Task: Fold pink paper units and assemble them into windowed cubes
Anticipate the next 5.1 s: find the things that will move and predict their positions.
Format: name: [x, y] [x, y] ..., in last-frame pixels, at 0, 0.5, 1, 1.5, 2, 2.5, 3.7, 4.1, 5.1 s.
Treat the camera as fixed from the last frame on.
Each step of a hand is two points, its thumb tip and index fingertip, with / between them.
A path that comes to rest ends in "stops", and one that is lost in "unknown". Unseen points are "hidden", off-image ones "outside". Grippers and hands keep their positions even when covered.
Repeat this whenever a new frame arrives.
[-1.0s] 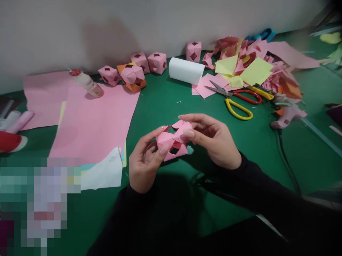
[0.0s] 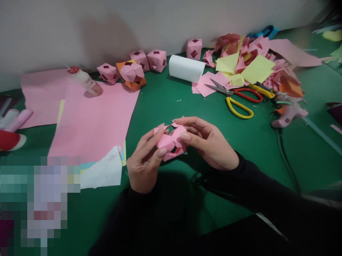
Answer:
partly assembled pink paper cube: [170, 142] [173, 142] [174, 145] [175, 146] [163, 139] [168, 143] [170, 145] stops
left hand: [168, 146]/[164, 130] [171, 151]/[165, 133] [174, 148]/[169, 131] [177, 149]/[173, 133] [158, 139]/[157, 127] [169, 150]/[164, 130] [170, 150]/[168, 139] [169, 151]/[167, 144] [169, 152]/[168, 148]
right hand: [179, 137]/[176, 123] [178, 137]/[173, 124] [178, 134]/[176, 133] [175, 135]/[173, 133] [164, 157]/[172, 117] [170, 155]/[169, 138] [180, 152]/[167, 140] [180, 153]/[166, 136] [180, 154]/[173, 141]

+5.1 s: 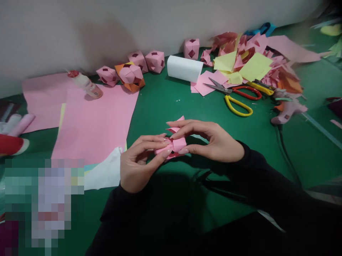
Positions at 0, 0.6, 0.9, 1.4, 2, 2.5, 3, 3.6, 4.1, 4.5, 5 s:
partly assembled pink paper cube: [171, 147] [171, 146] [172, 153] [173, 148] [173, 150] [175, 149] [168, 144] [167, 142] [166, 147] [164, 142] [162, 137]
left hand: [170, 152]/[168, 148] [173, 159]/[165, 136] [171, 167]/[168, 159] [174, 164]/[170, 154] [171, 162]/[172, 153] [177, 160]/[173, 154] [171, 149]/[164, 159] [177, 154]/[175, 145] [174, 154]/[175, 153] [149, 136]/[167, 142] [149, 137]/[167, 137]
right hand: [180, 153]/[173, 141] [180, 157]/[172, 143] [181, 168]/[169, 146] [175, 150]/[170, 138] [174, 149]/[167, 139] [174, 150]/[165, 140] [174, 146]/[160, 134] [173, 144]/[165, 130] [173, 149]/[163, 139] [172, 160]/[163, 127] [167, 157]/[165, 121]

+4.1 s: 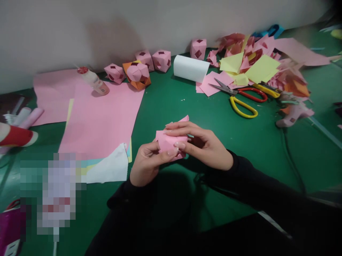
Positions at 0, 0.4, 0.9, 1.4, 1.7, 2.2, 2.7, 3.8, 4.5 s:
partly assembled pink paper cube: [171, 144] [169, 139] [167, 134] [171, 130] [170, 134] [171, 137] [173, 135] [161, 135] [162, 146]
folded pink paper unit: [184, 119] [184, 119] [184, 119] hidden hidden hidden hidden [187, 112] [186, 136]
left hand: [179, 151]/[179, 150] [156, 132]/[172, 139] [155, 133]/[172, 134] [157, 131]/[170, 130] [156, 134]/[172, 136] [168, 145]/[180, 143] [164, 143]/[177, 139] [167, 141]/[157, 119] [147, 132]/[164, 129]
right hand: [178, 146]/[168, 136] [177, 157]/[169, 125] [172, 154]/[171, 118] [176, 146]/[176, 111] [177, 150]/[174, 113] [178, 154]/[171, 116] [181, 143]/[174, 116] [186, 128]/[185, 114] [192, 115]/[190, 113]

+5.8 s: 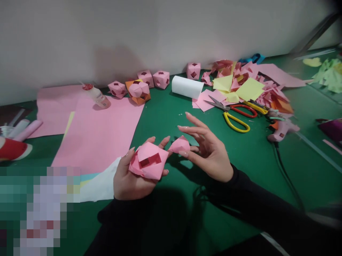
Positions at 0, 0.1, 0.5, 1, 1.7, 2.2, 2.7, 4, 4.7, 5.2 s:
partly assembled pink paper cube: [149, 162] [149, 163] [150, 162] [159, 160] [166, 153] [165, 154] [167, 153] [170, 164] [175, 169] [174, 168]
folded pink paper unit: [180, 146] [179, 146] [179, 148] [176, 148] [178, 150] [175, 153] [176, 152] [185, 149] [181, 161] [181, 161]
left hand: [135, 147]/[153, 140] [136, 148]/[154, 141] [138, 148]/[155, 140] [148, 149]/[160, 140] [157, 153]/[163, 136] [156, 153]/[163, 138] [158, 152]/[164, 137] [167, 161]/[182, 150] [162, 152]/[186, 160] [167, 154]/[185, 157]
right hand: [182, 154]/[184, 133] [181, 157]/[185, 127] [179, 161]/[182, 130] [176, 154]/[174, 142] [180, 163]/[176, 143] [178, 160]/[171, 147] [177, 160]/[175, 146] [189, 151]/[187, 142] [185, 163]/[178, 153] [184, 163]/[177, 155]

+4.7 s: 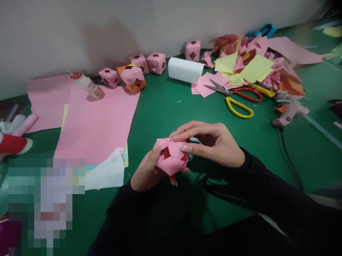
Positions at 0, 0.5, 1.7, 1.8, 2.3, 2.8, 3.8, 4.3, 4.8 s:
partly assembled pink paper cube: [171, 157] [171, 156] [166, 140] [166, 141] [165, 141] [165, 140] [158, 151] [156, 148] [157, 141]
folded pink paper unit: [177, 149] [176, 150] [175, 138] [174, 138] [173, 139] [173, 138] hidden hidden hidden
left hand: [157, 141]/[184, 148] [163, 143]/[183, 145] [166, 145]/[162, 128] [163, 144]/[163, 128] [163, 144]/[163, 128] [162, 146]/[161, 128] [148, 152]/[157, 134] [151, 152]/[153, 131] [152, 140]/[152, 128]
right hand: [181, 151]/[174, 141] [180, 151]/[172, 143] [178, 142]/[175, 133] [178, 142]/[175, 131] [177, 142]/[174, 133] [177, 142]/[174, 134] [170, 167]/[173, 164] [169, 162]/[173, 146] [167, 148]/[170, 135]

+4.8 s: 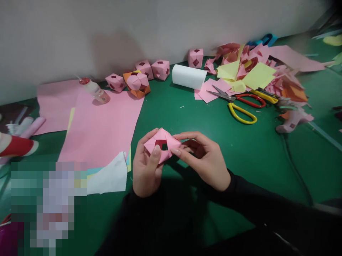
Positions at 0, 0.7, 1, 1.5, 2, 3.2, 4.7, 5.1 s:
partly assembled pink paper cube: [161, 146] [175, 160] [171, 156] [167, 151] [165, 150] [163, 155] stops
left hand: [157, 145]/[157, 132] [165, 151]/[181, 145] [166, 150]/[176, 144] [156, 143]/[171, 138] [157, 148]/[167, 136] [162, 164]/[165, 137] [149, 147]/[157, 137] [153, 148]/[160, 138]
right hand: [171, 153]/[175, 140] [186, 167]/[176, 159] [182, 160]/[174, 145] [180, 157]/[172, 145] [178, 160]/[173, 149] [181, 165]/[172, 165] [170, 173]/[169, 163] [172, 171]/[172, 160]

